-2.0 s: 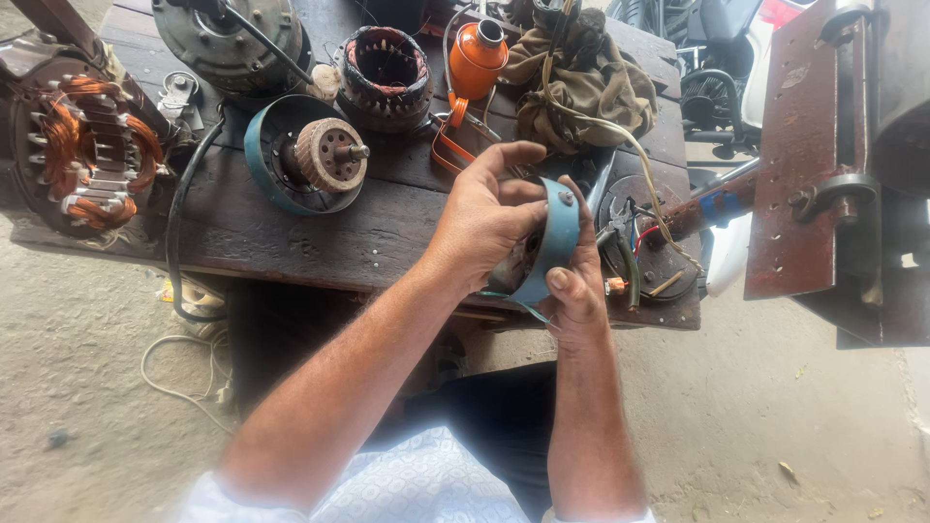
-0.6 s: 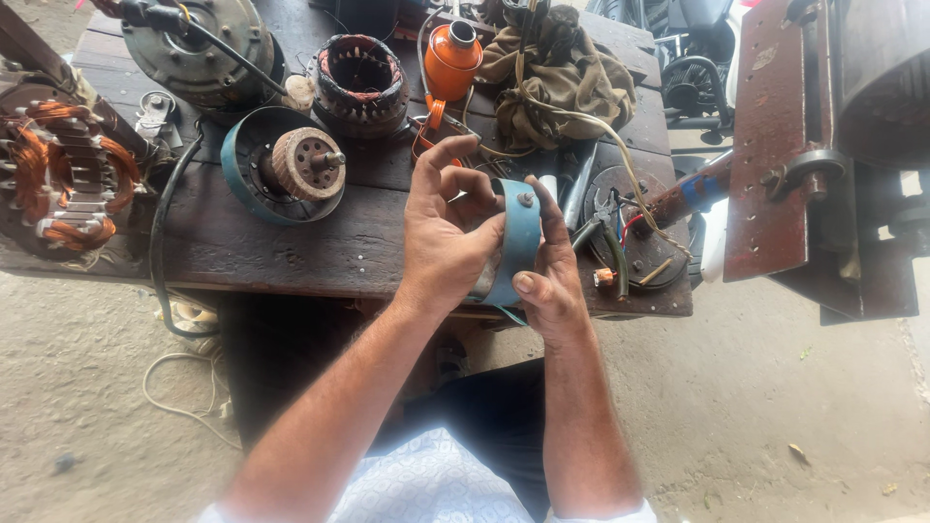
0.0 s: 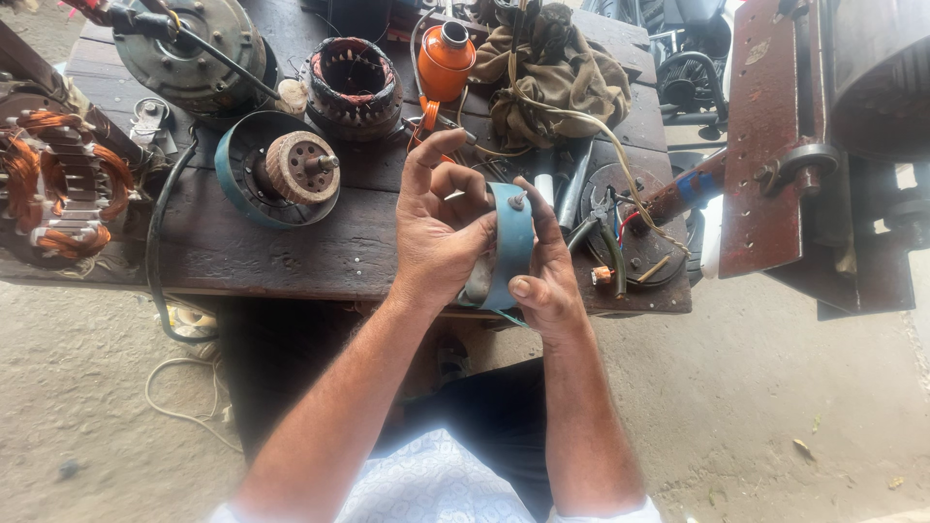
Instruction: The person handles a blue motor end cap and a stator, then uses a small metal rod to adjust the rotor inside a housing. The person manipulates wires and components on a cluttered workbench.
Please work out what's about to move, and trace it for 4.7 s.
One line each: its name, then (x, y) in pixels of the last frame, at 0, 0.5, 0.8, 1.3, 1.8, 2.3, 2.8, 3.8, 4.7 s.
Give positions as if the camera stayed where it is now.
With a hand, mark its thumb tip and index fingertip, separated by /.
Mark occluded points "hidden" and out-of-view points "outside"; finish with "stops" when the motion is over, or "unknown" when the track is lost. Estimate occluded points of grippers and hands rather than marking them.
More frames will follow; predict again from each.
blue motor end cap: (509, 244) (481, 248) (466, 247) (461, 214) (454, 232) (459, 234) (468, 215) (465, 211) (456, 214)
left hand: (513, 218)/(462, 137) (479, 220)/(481, 186) (468, 210)/(468, 196) (333, 134)/(339, 130) (250, 199)/(249, 197) (389, 292)/(378, 266) (451, 264)/(456, 246) (486, 248)/(489, 262) (493, 245)/(496, 253)
right hand: (512, 285)/(524, 184) (479, 292)/(503, 179) (457, 294)/(495, 182) (443, 273)/(469, 165) (456, 295)/(441, 193) (470, 291)/(444, 191) (481, 263)/(454, 173) (468, 247)/(449, 169) (457, 252)/(445, 178)

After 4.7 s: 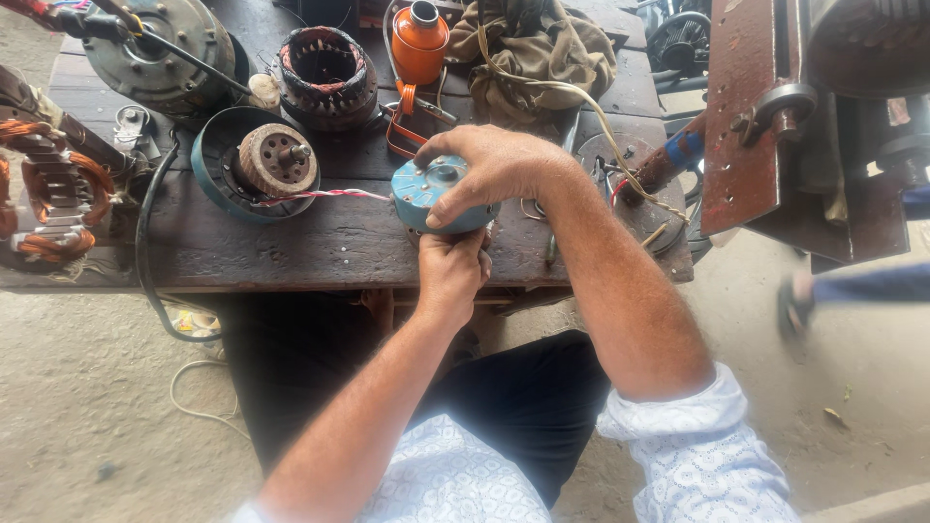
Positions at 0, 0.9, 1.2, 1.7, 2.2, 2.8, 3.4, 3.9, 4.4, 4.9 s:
blue motor end cap: (440, 193) (439, 195) (437, 194) (434, 195) (432, 195) (433, 196) (437, 192) (436, 193) (444, 200) (451, 210)
left hand: (482, 222)/(487, 229) (475, 221)/(483, 225) (474, 222)/(481, 226) (474, 220)/(483, 228) (479, 219)/(481, 229) (473, 225)/(481, 227) (470, 225)/(476, 222) (424, 273)/(417, 251) (458, 265)/(456, 220) (460, 284)/(449, 198)
right hand: (442, 230)/(426, 159) (439, 233)/(425, 161) (439, 233)/(426, 159) (438, 231)/(423, 161) (433, 235)/(426, 159) (435, 232)/(433, 162) (482, 227)/(483, 210) (518, 216)/(518, 209) (564, 219)/(561, 213) (597, 248)/(596, 246)

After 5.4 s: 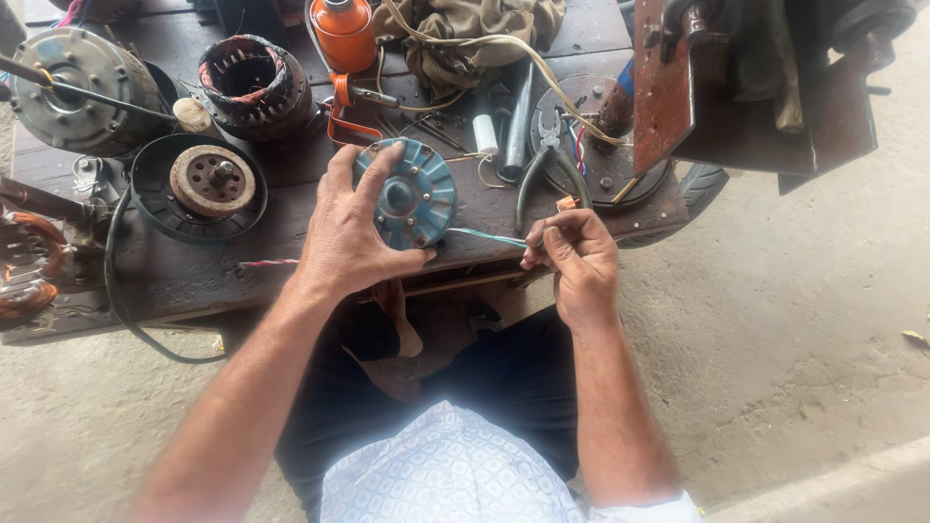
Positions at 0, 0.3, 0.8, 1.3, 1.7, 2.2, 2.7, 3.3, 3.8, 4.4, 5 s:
blue motor end cap: (407, 193) (390, 194) (389, 193) (388, 196) (388, 198) (396, 203) (396, 197) (401, 200) (400, 202) (391, 205) (389, 198)
copper-wound stator with lead wires: (425, 218) (438, 212) (413, 197) (423, 201) (422, 205) (436, 210) (450, 214) (452, 216) (454, 217) hidden hidden
khaki cloth rag: (477, 35) (477, 35) (481, 31) (472, 108) (474, 108) (483, 102) stops
left hand: (424, 267)/(398, 152) (416, 256)/(366, 140) (411, 251)/(361, 144) (407, 256)/(365, 151) (406, 258)/(367, 154) (417, 272)/(383, 160) (412, 264)/(381, 154) (416, 267)/(391, 157) (417, 269)/(390, 156) (389, 273)/(344, 151) (352, 234)/(348, 184)
right hand: (553, 228)/(550, 227) (503, 159)/(497, 145) (482, 73)/(485, 72) (444, 250)/(444, 237) (457, 252)/(451, 235) (512, 188)/(517, 157) (478, 215)/(477, 211) (515, 271)/(508, 277) (460, 251)/(451, 230) (429, 210)/(451, 166) (387, 257)/(385, 150)

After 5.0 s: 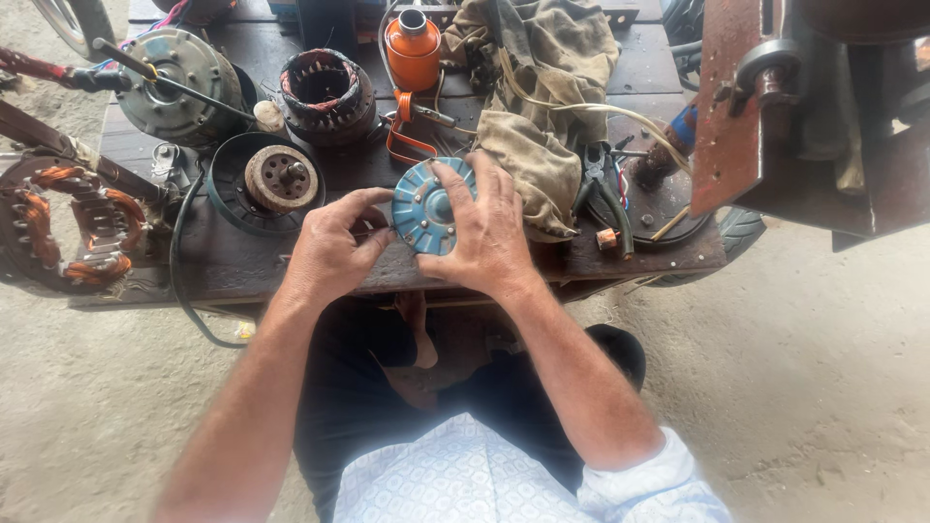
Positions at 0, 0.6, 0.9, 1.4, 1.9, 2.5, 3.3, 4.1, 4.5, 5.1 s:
blue motor end cap: (434, 205) (440, 203) (443, 203) (461, 210) (465, 211) (382, 251) (423, 261) (411, 250) (405, 255) (411, 260)
copper-wound stator with lead wires: hidden hidden hidden hidden hidden (421, 243) (465, 257) (456, 256) (458, 264) (462, 275)
left hand: (396, 236)/(399, 188) (402, 229)/(401, 202) (401, 226)/(392, 214) (418, 252)/(386, 211) (463, 233)/(423, 198) (331, 213)/(417, 199) (397, 250)/(430, 184) (421, 293)/(418, 188) (414, 295)/(414, 193) (409, 294)/(420, 197)
right hand: (425, 261)/(437, 160) (418, 255)/(449, 171) (419, 255)/(452, 174) (476, 205)/(524, 172) (513, 186)/(509, 183) (426, 305)/(444, 229) (446, 336)/(463, 203) (432, 328)/(459, 206) (439, 336)/(461, 219) (440, 344)/(471, 236)

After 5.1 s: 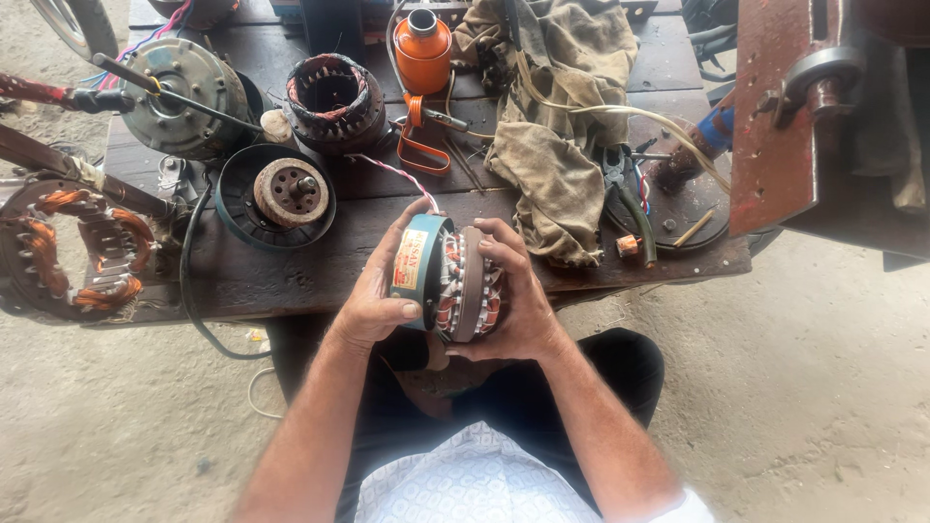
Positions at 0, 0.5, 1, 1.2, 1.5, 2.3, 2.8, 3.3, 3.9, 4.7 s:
blue motor end cap: (417, 270) (424, 274) (453, 274) (452, 267) (455, 259) (461, 261) (461, 260) (463, 261) (462, 264) (471, 256)
copper-wound stator with lead wires: (471, 285) (467, 281) (482, 283) (481, 276) (495, 262) (500, 263) stops
left hand: (416, 310)/(425, 200) (429, 318)/(426, 205) (468, 320)/(447, 203) (475, 316)/(445, 199) (485, 312)/(442, 191) (477, 322)/(446, 201) (474, 327)/(447, 202) (478, 325)/(450, 201) (474, 329)/(449, 207) (443, 254)/(445, 193)
right hand: (447, 356)/(481, 246) (448, 356)/(478, 241) (457, 354)/(494, 228) (469, 349)/(498, 217) (493, 336)/(503, 208) (489, 339)/(499, 211) (489, 336)/(499, 208) (488, 339)/(497, 208) (485, 338)/(495, 213) (486, 318)/(499, 197)

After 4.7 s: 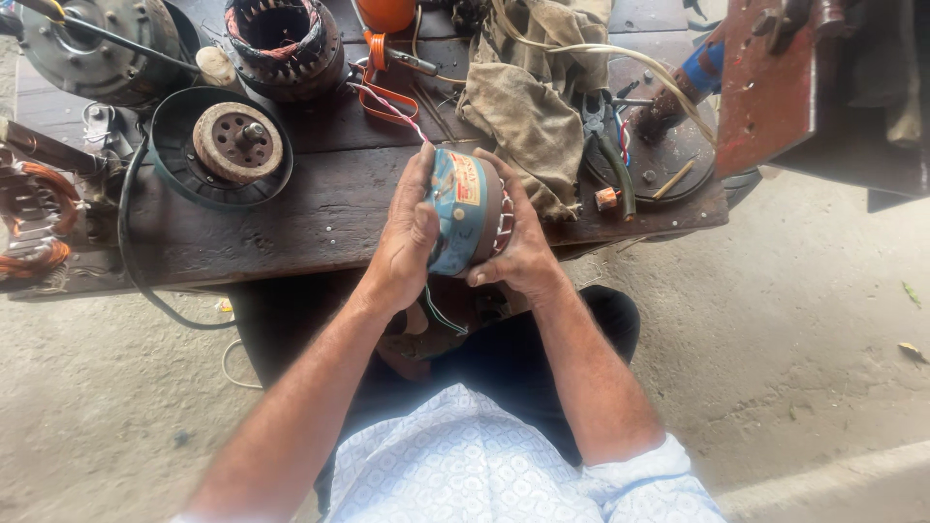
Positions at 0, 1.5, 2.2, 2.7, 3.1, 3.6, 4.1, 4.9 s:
blue motor end cap: (455, 212) (380, 224) stops
copper-wound stator with lead wires: (496, 216) (311, 225) (333, 216) (343, 219) (343, 219) (343, 219) (343, 219) (358, 212)
khaki cloth rag: (532, 87) (532, 87) (538, 78) (550, 37) (535, 34) (552, 75) (533, 100) (534, 96)
left hand: (423, 211)/(424, 146) (336, 229)/(347, 202) (331, 227)/(333, 192) (334, 242)/(326, 186) (317, 239)/(303, 185) (525, 136)/(522, 79) (464, 190)/(467, 116) (397, 307)/(294, 178)
right hand: (471, 280)/(482, 150) (391, 298)/(405, 159) (542, 157)/(551, 150) (582, 116)/(589, 83) (558, 109)/(572, 89) (538, 186)/(543, 159) (505, 223)/(502, 200) (533, 203)/(539, 188)

